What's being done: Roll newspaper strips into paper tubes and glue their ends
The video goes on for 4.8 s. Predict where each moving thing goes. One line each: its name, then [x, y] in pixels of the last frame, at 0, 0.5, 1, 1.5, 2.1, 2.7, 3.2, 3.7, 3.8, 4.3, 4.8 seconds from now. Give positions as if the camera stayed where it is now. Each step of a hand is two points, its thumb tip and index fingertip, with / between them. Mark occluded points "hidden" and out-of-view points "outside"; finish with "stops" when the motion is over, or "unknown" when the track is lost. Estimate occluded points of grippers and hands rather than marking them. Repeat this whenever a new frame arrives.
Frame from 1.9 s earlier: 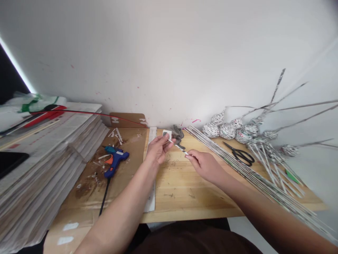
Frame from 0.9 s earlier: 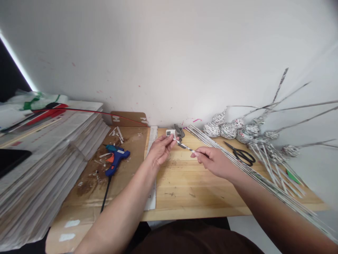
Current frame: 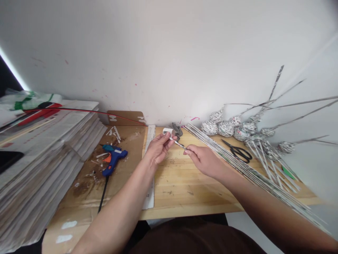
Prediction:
rolled newspaper tube: [183, 147] [209, 176] [208, 180] [207, 180] [207, 181] [207, 182] [200, 183] [208, 183] [203, 180] [201, 180] [204, 178]
right hand: [187, 152]/[186, 157] [185, 148]/[182, 160] [182, 149]/[179, 160] [179, 151]/[178, 158] [181, 149]/[178, 160] [176, 151]/[177, 157] [175, 148]/[173, 159] [174, 150]/[175, 155] stops

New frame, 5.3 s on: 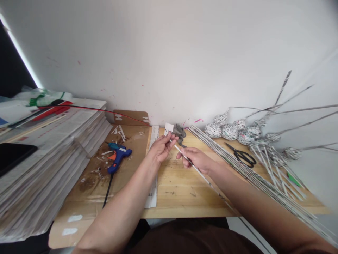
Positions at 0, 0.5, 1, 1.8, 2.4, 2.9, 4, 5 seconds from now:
rolled newspaper tube: [206, 181] [208, 180] [205, 182] [206, 180] [207, 181] [203, 185] [203, 184] [199, 184]
left hand: [171, 134]/[171, 134] [171, 134]/[170, 134] [170, 134]/[170, 134] [171, 134]/[171, 135] [170, 132]/[172, 134] [168, 131]/[171, 133] stops
right hand: [181, 148]/[179, 158] [179, 150]/[180, 157] [179, 150]/[180, 157] [178, 148]/[178, 154] [180, 145]/[178, 157] [176, 149]/[175, 156] [182, 151]/[179, 164] [174, 146]/[172, 156]

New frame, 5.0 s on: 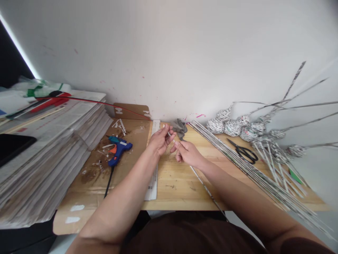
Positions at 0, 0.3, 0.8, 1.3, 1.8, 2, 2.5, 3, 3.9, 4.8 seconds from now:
left hand: [168, 125]/[171, 128] [168, 125]/[171, 127] [166, 124]/[170, 127] [163, 122]/[167, 125] [163, 122]/[168, 125] [162, 122]/[167, 125] [162, 122]/[167, 125] [162, 121]/[166, 124] [161, 122]/[166, 124] [158, 122]/[164, 124]
right hand: [175, 140]/[172, 151] [176, 137]/[175, 147] [176, 140]/[172, 150] [176, 144]/[175, 151] [182, 149]/[182, 161] [179, 152]/[178, 158] [181, 149]/[182, 160] [178, 144]/[176, 157] [180, 146]/[182, 155] [184, 148]/[177, 159]

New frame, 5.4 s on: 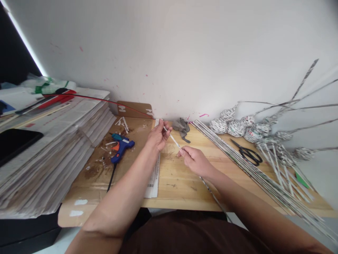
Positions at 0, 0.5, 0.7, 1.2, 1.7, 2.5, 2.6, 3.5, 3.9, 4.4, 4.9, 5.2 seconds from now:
rolled newspaper tube: [202, 180] [204, 183] [202, 177] [198, 177] [198, 178] [199, 175] [199, 175] [199, 173] [199, 173] [199, 174] [201, 170] [198, 169]
left hand: [162, 120]/[167, 123] [161, 119]/[166, 122] [160, 119]/[165, 121] [162, 120]/[166, 122] [163, 120]/[167, 123] [166, 119]/[170, 123] [166, 120]/[170, 122] [171, 124]/[173, 122] stops
right hand: [181, 150]/[181, 157] [184, 154]/[184, 164] [186, 150]/[183, 163] [180, 149]/[177, 158] [177, 145]/[176, 154] [176, 138]/[176, 148] [176, 138]/[174, 148] [178, 136]/[176, 144] [174, 139]/[174, 145] [176, 135]/[175, 144] [175, 135]/[174, 143] [170, 136]/[171, 136]

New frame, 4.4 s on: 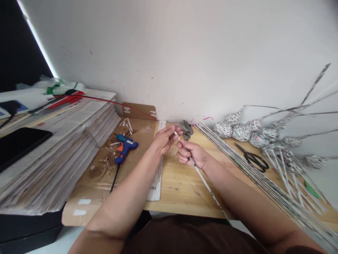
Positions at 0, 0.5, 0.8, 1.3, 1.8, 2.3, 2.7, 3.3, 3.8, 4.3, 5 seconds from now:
rolled newspaper tube: [202, 179] [204, 174] [201, 173] [200, 170] [201, 172] [200, 174] [182, 189] [146, 207] [140, 219] [127, 218] [120, 221]
blue hot glue gun: [126, 145] [126, 145] [126, 145] [126, 145] [126, 145] [126, 145] [126, 145] [125, 143] [128, 141] [135, 138] [136, 166]
left hand: [176, 127]/[177, 126] [177, 127]/[177, 127] [177, 127]/[176, 128] [176, 128]/[179, 127] [180, 133]/[177, 132] [175, 133]/[172, 133] [150, 154]/[151, 153] [109, 185]/[106, 180] [103, 193]/[102, 185] [85, 185]/[86, 176] [83, 183]/[86, 173]
right hand: [179, 138]/[178, 147] [178, 138]/[178, 146] [173, 139]/[174, 139] [178, 134]/[177, 133] [178, 136]/[177, 136] [176, 139]/[174, 138] [162, 156]/[160, 169] [113, 148]/[129, 159] [122, 149]/[126, 152] [121, 155]/[128, 158] [118, 202]/[120, 187]

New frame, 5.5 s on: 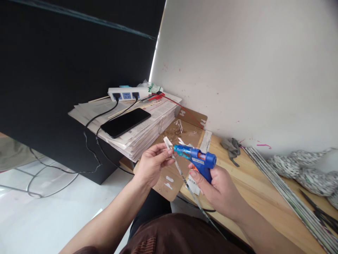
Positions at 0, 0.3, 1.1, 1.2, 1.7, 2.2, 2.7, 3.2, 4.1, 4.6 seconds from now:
rolled newspaper tube: [189, 187] [188, 187] [187, 187] [187, 187] [187, 187] [186, 186] [186, 187] [189, 193] [223, 201] [216, 179]
blue hot glue gun: [198, 158] [198, 159] [197, 160] [197, 160] [196, 159] [196, 159] [200, 143] [180, 136] [186, 139] [186, 139]
left hand: [173, 151]/[170, 147] [172, 151]/[170, 147] [171, 151]/[169, 147] [171, 151]/[169, 147] [170, 152]/[169, 148] [170, 151]/[168, 147] [168, 151]/[166, 147] [172, 160]/[169, 155] [198, 163]/[194, 158] [213, 169]/[205, 165]
right hand: [192, 174]/[189, 169] [192, 174]/[190, 170] [191, 174]/[190, 175] [190, 174]/[189, 175] [190, 173]/[191, 178] [190, 173]/[191, 178] [194, 150]/[191, 154] [180, 132]/[174, 141] [204, 172]/[205, 180] [219, 186]/[219, 192]

